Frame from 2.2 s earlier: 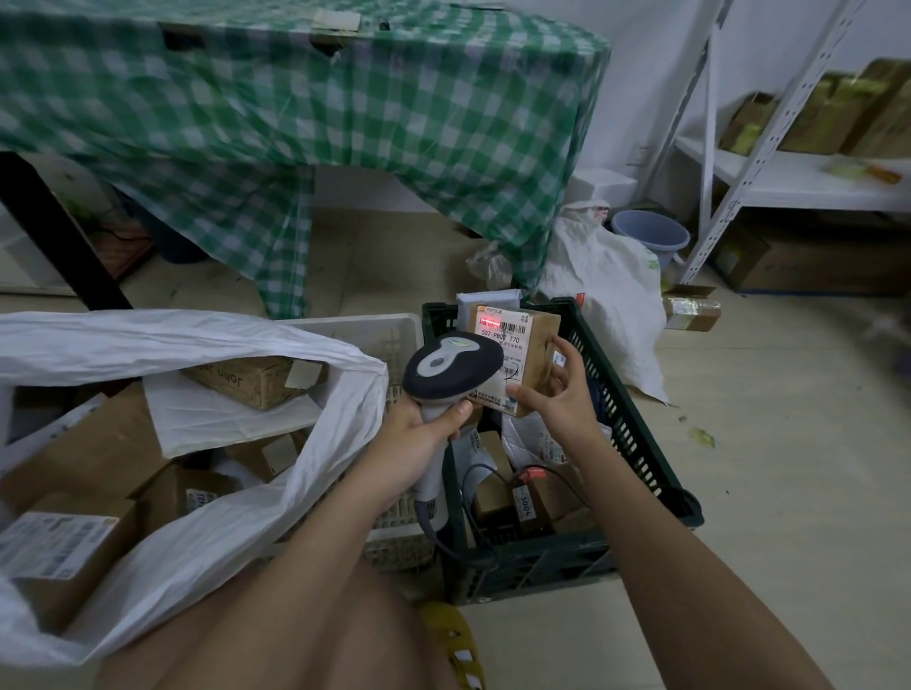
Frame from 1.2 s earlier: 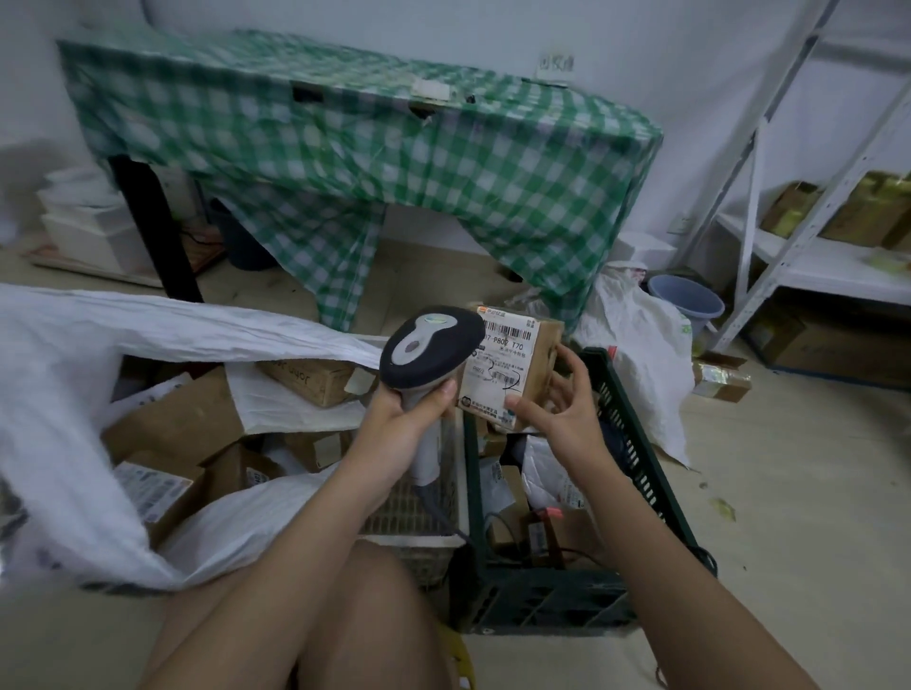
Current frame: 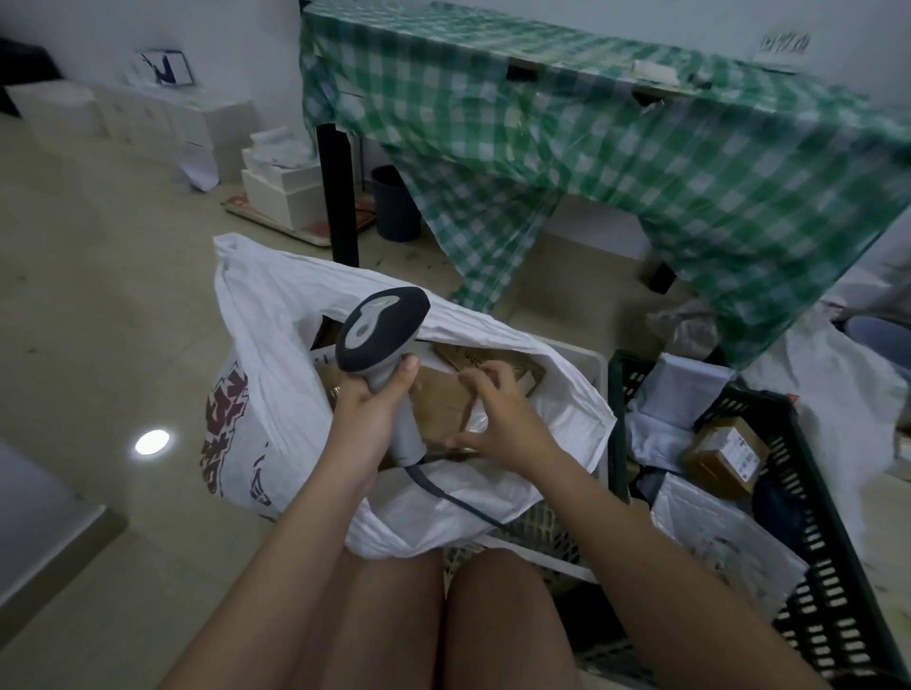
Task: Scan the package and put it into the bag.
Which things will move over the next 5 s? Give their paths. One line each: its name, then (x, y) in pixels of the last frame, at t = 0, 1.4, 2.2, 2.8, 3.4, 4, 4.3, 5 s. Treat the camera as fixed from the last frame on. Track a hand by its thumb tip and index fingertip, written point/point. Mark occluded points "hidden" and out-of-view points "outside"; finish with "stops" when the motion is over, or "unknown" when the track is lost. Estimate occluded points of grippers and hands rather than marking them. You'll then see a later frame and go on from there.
handheld barcode scanner: (382, 333) (680, 360) (712, 447) (709, 450) (705, 435) (661, 459) (667, 470) (703, 512)
long taped cardboard box with red sticker: (724, 609) (724, 609) (708, 611) (741, 617) (799, 503) (730, 540) (744, 525) (766, 513)
left hand: (415, 357)/(415, 362) (703, 398)/(704, 389) (725, 478)/(710, 458) (722, 482)/(710, 456) (720, 466)/(707, 443) (682, 497)/(665, 464) (683, 511)/(664, 472) (697, 550)/(702, 511)
right hand: (449, 440)/(460, 376) (763, 485)/(759, 477) (677, 560)/(692, 571) (722, 563)/(741, 576) (808, 533)/(869, 517) (801, 542)/(815, 530) (797, 501)/(805, 497) (774, 468)/(778, 449)

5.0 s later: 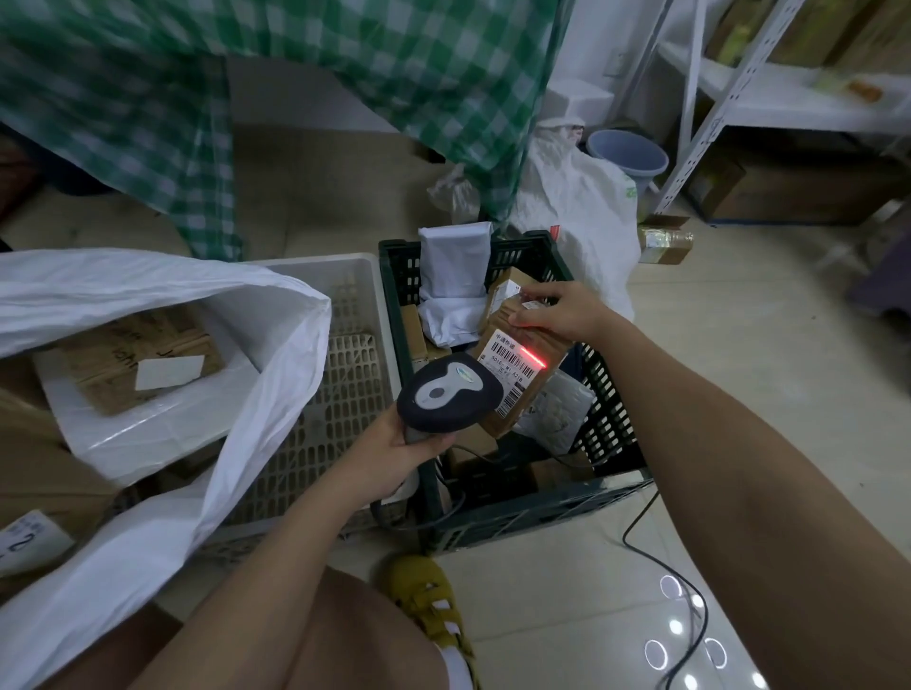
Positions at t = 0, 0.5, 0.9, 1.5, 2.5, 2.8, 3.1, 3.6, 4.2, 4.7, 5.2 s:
handheld barcode scanner: (448, 396) (447, 400) (445, 397) (443, 396) (406, 368) (149, 331) outside outside outside (278, 233) (588, 286)
long taped cardboard box with red sticker: (515, 363) (515, 354) (512, 351) (511, 349) (497, 304) (384, 243) (133, 367) outside outside stops
left hand: (451, 438)/(450, 394) (450, 443)/(450, 400) (448, 441)/(447, 399) (443, 441)/(444, 397) (430, 418)/(410, 363) (222, 410)/(210, 347) outside outside outside (341, 281)/(294, 233) (522, 354)/(518, 351)
right hand: (513, 315)/(518, 292) (512, 309)/(517, 288) (508, 303)/(519, 275) (508, 302)/(517, 272) (518, 254)/(543, 206) (469, 180)/(509, 123) (91, 338)/(116, 170) (68, 345)/outside outside (321, 403)/(274, 342) (580, 321)/(587, 329)

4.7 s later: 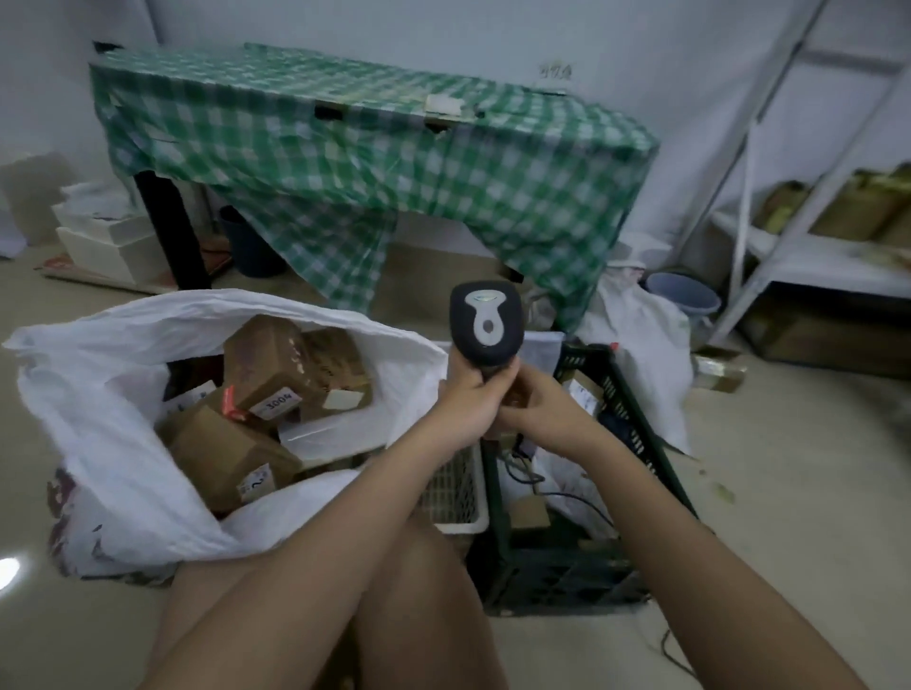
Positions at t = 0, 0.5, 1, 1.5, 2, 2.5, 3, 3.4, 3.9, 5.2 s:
handheld barcode scanner: (487, 324) (648, 387) (597, 349) (616, 364) (641, 359) (586, 252) (548, 265) (472, 304) (450, 348) (436, 321)
grey poly mailer labelled 010: (541, 350) (541, 350) (546, 356) (548, 370) (558, 352) (508, 365) (421, 330) (408, 376) (346, 349) (249, 330)
large white woven sack: (228, 434) (228, 434) (228, 434) (228, 434) (228, 434) (228, 434) (228, 434) (228, 434) (228, 434) (267, 431)
left hand: (517, 351)/(485, 325) (595, 428)/(592, 427) (538, 343)/(521, 322) (538, 380)/(545, 369) (547, 403)/(552, 366) (525, 353)/(507, 284) (392, 315)/(402, 315) (376, 368)/(386, 365) (321, 365)/(320, 352) (220, 341)/(221, 330)
right hand: (490, 414)/(472, 377) (641, 411)/(646, 417) (584, 359)/(583, 363) (596, 364)/(605, 372) (599, 373)/(629, 374) (566, 327)/(583, 285) (511, 293)/(544, 276) (446, 338)/(474, 310) (439, 381)/(449, 364) (417, 345)/(421, 350)

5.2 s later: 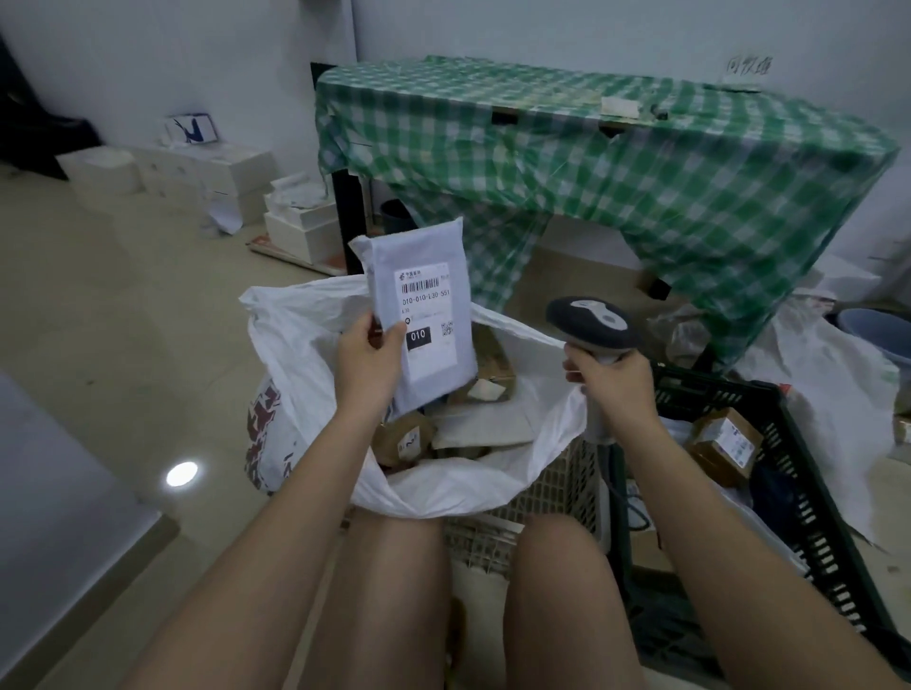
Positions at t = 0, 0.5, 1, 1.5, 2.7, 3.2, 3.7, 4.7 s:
handheld barcode scanner: (592, 326) (579, 334) (558, 296) (499, 240) (486, 112) (564, 184) (608, 210) (798, 453)
grey poly mailer labelled 010: (421, 313) (431, 351) (390, 369) (390, 369) hidden hidden hidden hidden
large white woven sack: (413, 405) (409, 407) (409, 409) (382, 376) (376, 301) (387, 351) (384, 362) (339, 348)
left hand: (397, 320)/(398, 310) (427, 383)/(433, 367) (321, 334)/(247, 333) (281, 279)/(283, 275) (239, 166)/(264, 148) (277, 232)/(287, 213) (347, 214)/(353, 184) (700, 426)/(693, 421)
right hand: (569, 347)/(571, 353) (558, 362)/(576, 356) (536, 305)/(554, 307) (475, 271)/(496, 259) (488, 155)/(487, 145) (555, 218)/(563, 207) (589, 238)/(606, 233) (777, 461)/(787, 463)

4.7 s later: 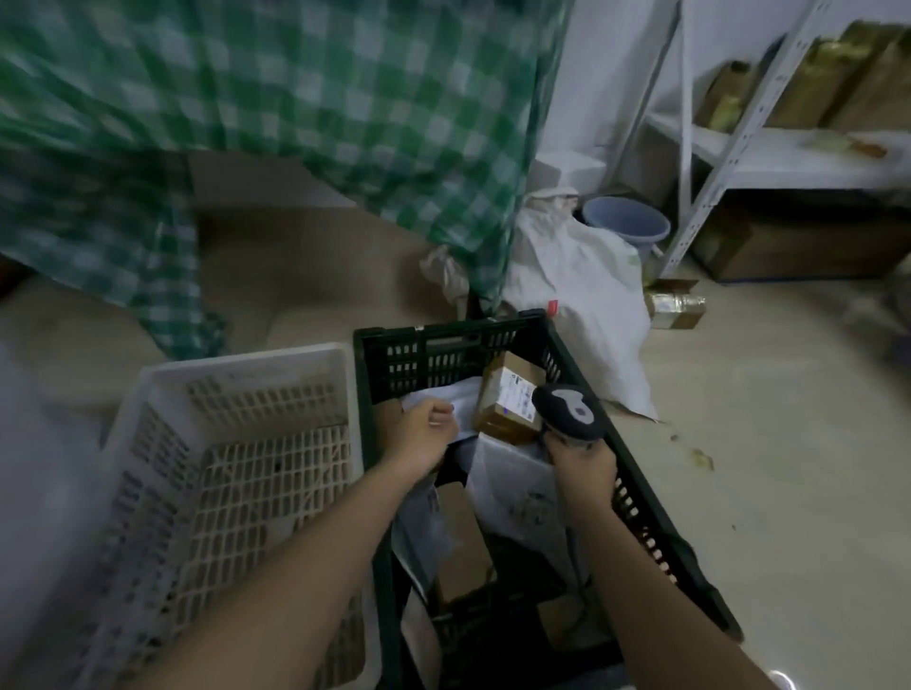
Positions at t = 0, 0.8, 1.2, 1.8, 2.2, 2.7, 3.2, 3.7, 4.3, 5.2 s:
handheld barcode scanner: (568, 414) (554, 387) (545, 350) (408, 486) (373, 539) (332, 579) outside outside hidden (346, 560)
small cardboard box with blue dot: (510, 397) (499, 393) (437, 384) (199, 560) (194, 566) (226, 494) (258, 466) (266, 462) outside outside
left hand: (459, 421)/(453, 412) (500, 404)/(471, 402) (406, 406)/(384, 396) outside outside (48, 653)/outside (119, 608)/(51, 543) (107, 630)/(25, 557) unknown
right hand: (550, 433)/(560, 431) (534, 402)/(540, 399) (499, 371)/(514, 365) (289, 571)/(398, 482) (278, 606)/(367, 532) (289, 653)/(332, 583) outside outside unknown

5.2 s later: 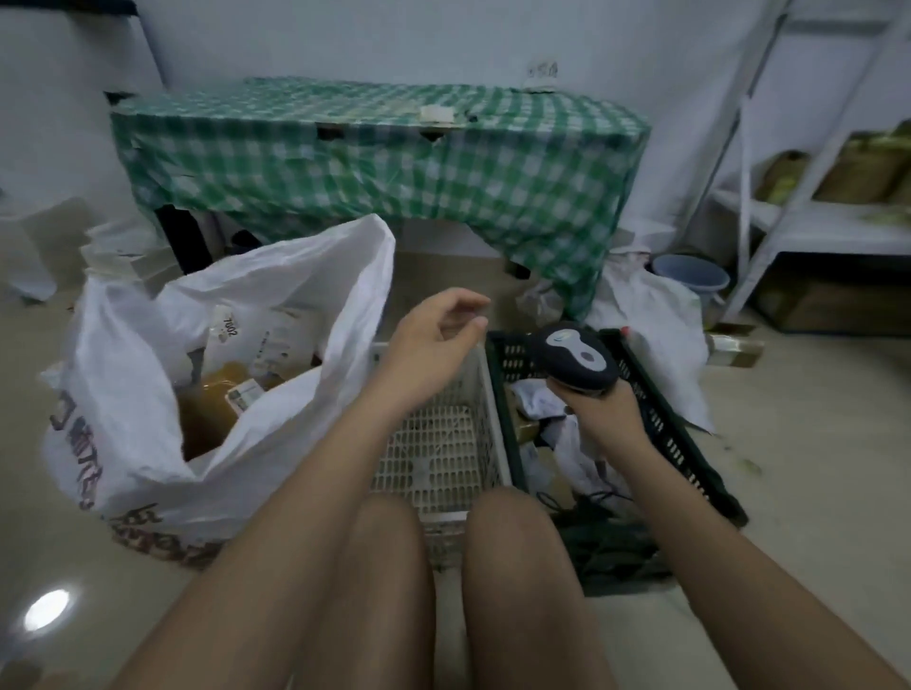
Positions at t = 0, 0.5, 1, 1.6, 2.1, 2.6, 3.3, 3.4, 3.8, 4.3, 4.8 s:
handheld barcode scanner: (572, 360) (625, 391) (595, 397) (596, 375) (560, 342) (606, 303) (544, 330) (540, 330) (540, 366) (551, 406) (554, 402)
grey poly mailer labelled 231: (538, 397) (538, 397) (557, 393) (552, 379) (530, 375) (530, 356) (480, 456) (482, 448) (473, 408) (477, 403) (478, 401)
left hand: (484, 316)/(494, 305) (546, 392)/(543, 388) (549, 410)/(542, 395) (543, 363)/(546, 365) (524, 335)/(524, 343) (490, 345)/(486, 337) (446, 372)/(438, 390) (434, 382)/(427, 402) (426, 356)/(430, 378) (424, 361)/(428, 371) (422, 358)/(426, 370)
right hand: (552, 382)/(565, 375) (608, 398)/(618, 402) (577, 399)/(582, 406) (572, 382)/(582, 383) (543, 358)/(554, 344) (561, 331)/(571, 329) (514, 366)/(524, 350) (513, 366)/(521, 354) (529, 395)/(538, 396) (539, 439)/(546, 407) (540, 439)/(547, 411)

